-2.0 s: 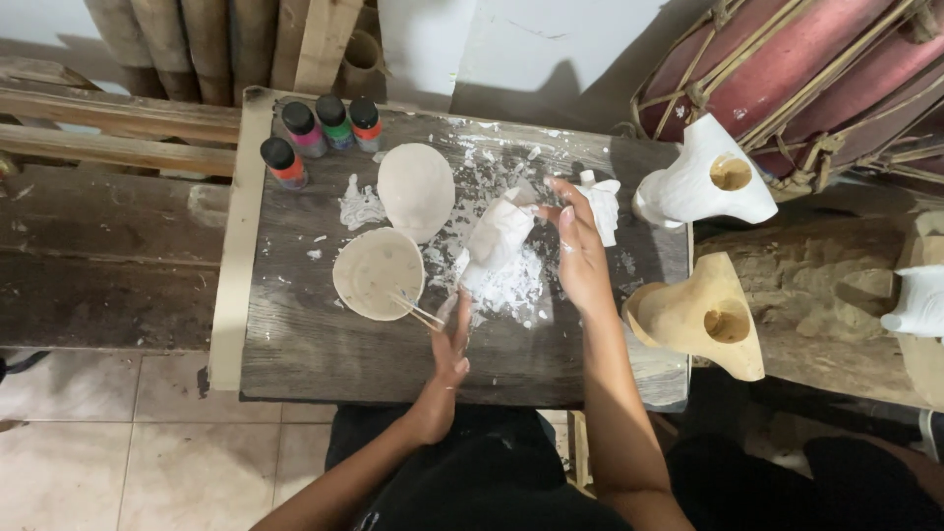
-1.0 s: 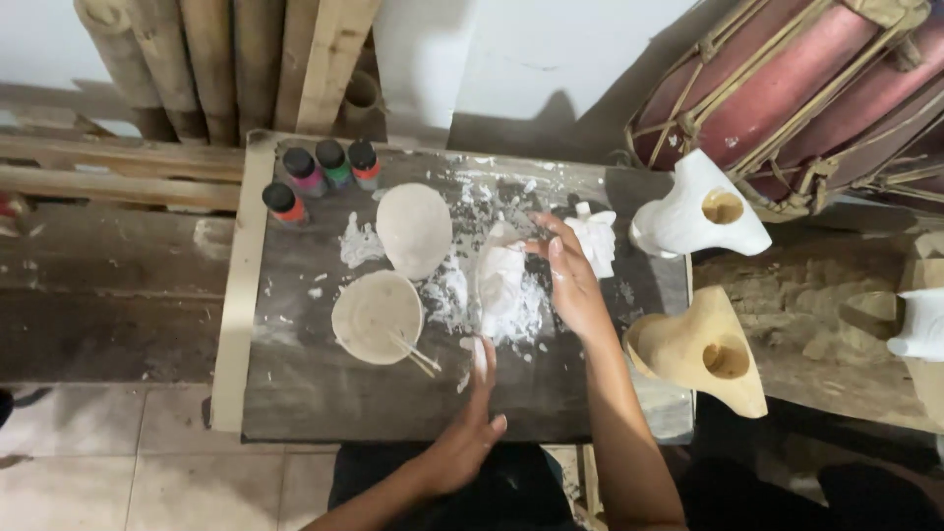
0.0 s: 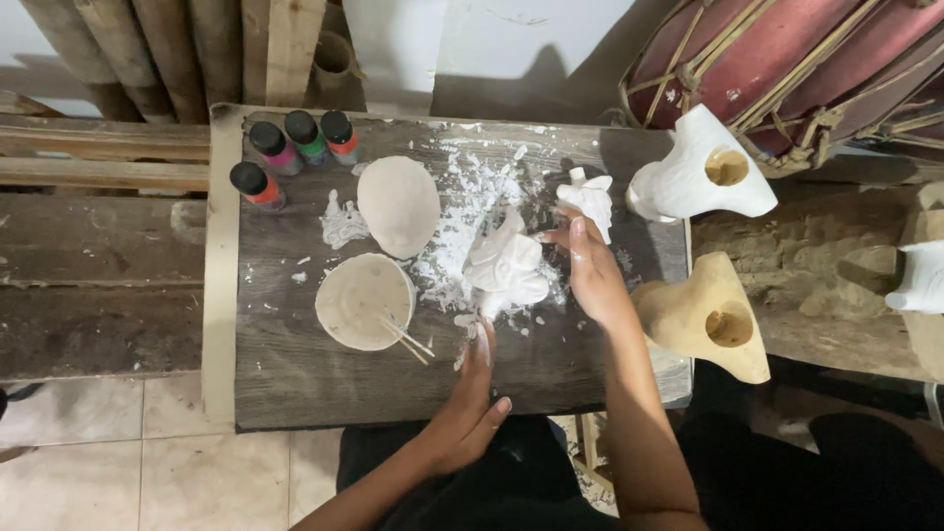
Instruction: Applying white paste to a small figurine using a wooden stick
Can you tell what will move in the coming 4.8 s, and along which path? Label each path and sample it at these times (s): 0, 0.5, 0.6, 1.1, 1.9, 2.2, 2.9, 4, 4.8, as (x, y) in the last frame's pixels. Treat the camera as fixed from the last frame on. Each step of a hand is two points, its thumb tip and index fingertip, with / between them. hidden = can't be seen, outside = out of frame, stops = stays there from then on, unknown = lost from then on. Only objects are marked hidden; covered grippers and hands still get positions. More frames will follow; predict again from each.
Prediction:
white paste-covered figurine: (504, 263) (498, 270) (497, 267) (482, 264) stops
thin paste-coated applicator stick: hidden hidden hidden hidden hidden (561, 233) (572, 278) (495, 277) (382, 327)
left hand: (509, 398)/(481, 332) (505, 398)/(477, 333) (505, 397)/(477, 333) (510, 404)/(482, 331) (502, 400)/(478, 334) (485, 391)/(466, 327) (505, 277)/(497, 281) (501, 275)/(490, 284) (452, 304)/(447, 322)
right hand: (580, 223)/(539, 241) (568, 229)/(532, 244) (568, 228)/(531, 243) (559, 217)/(516, 229) (562, 225)/(519, 236) (606, 242)/(559, 231) (553, 284)/(561, 282) (513, 284)/(504, 293) (400, 332)/(408, 331)

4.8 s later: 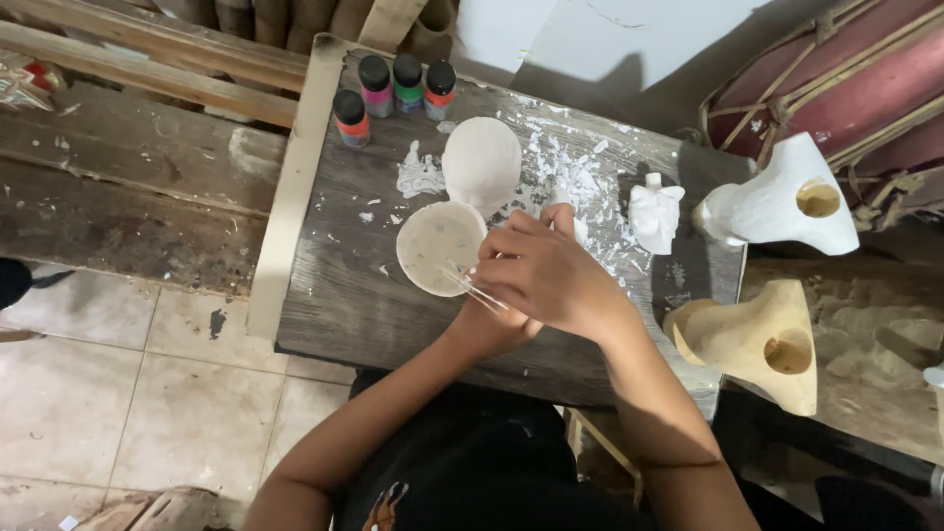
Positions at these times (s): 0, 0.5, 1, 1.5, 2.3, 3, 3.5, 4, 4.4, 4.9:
thin paste-coated applicator stick: (460, 276) (449, 247) (466, 239) (639, 252) (636, 234) (633, 231) (634, 239) (635, 234) (627, 254) (622, 266)
left hand: (513, 275)/(503, 292) (527, 296)/(508, 317) (529, 309)/(529, 293) (517, 319)/(539, 288) stops
right hand: (476, 285)/(484, 285) (445, 258)/(466, 254) (510, 230)/(506, 230) (723, 256)/(717, 256) (698, 246)/(691, 245) (692, 245)/(681, 242) (692, 255)/(682, 250) (687, 252)/(677, 247) (678, 262)/(665, 260) (673, 276)/(661, 276)

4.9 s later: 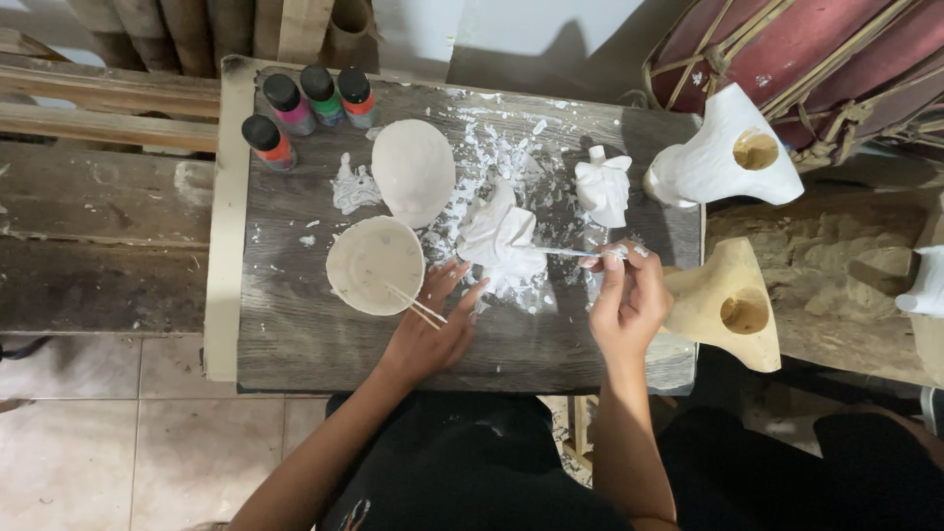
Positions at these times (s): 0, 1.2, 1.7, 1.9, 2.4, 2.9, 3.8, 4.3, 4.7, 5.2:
thin paste-coated applicator stick: (566, 252) (574, 260) (547, 278) (555, 279) (549, 298) (540, 298) (575, 242) (575, 230) (430, 254) (373, 252)
left hand: (473, 315)/(490, 280) (474, 314)/(489, 281) (475, 315)/(488, 280) (476, 314)/(488, 281) (478, 312)/(488, 279) (475, 312)/(486, 279) (475, 314)/(488, 282) (473, 314)/(487, 281) (470, 314)/(483, 281) (474, 321)/(472, 299)
right hand: (617, 255)/(606, 257) (621, 263)/(610, 265) (595, 283)/(585, 293) (602, 287)/(589, 296) (585, 302)/(570, 311) (582, 303)/(566, 311) (620, 252)/(609, 258) (623, 239)/(612, 240) (498, 244)/(477, 245) (375, 259)/(391, 258)

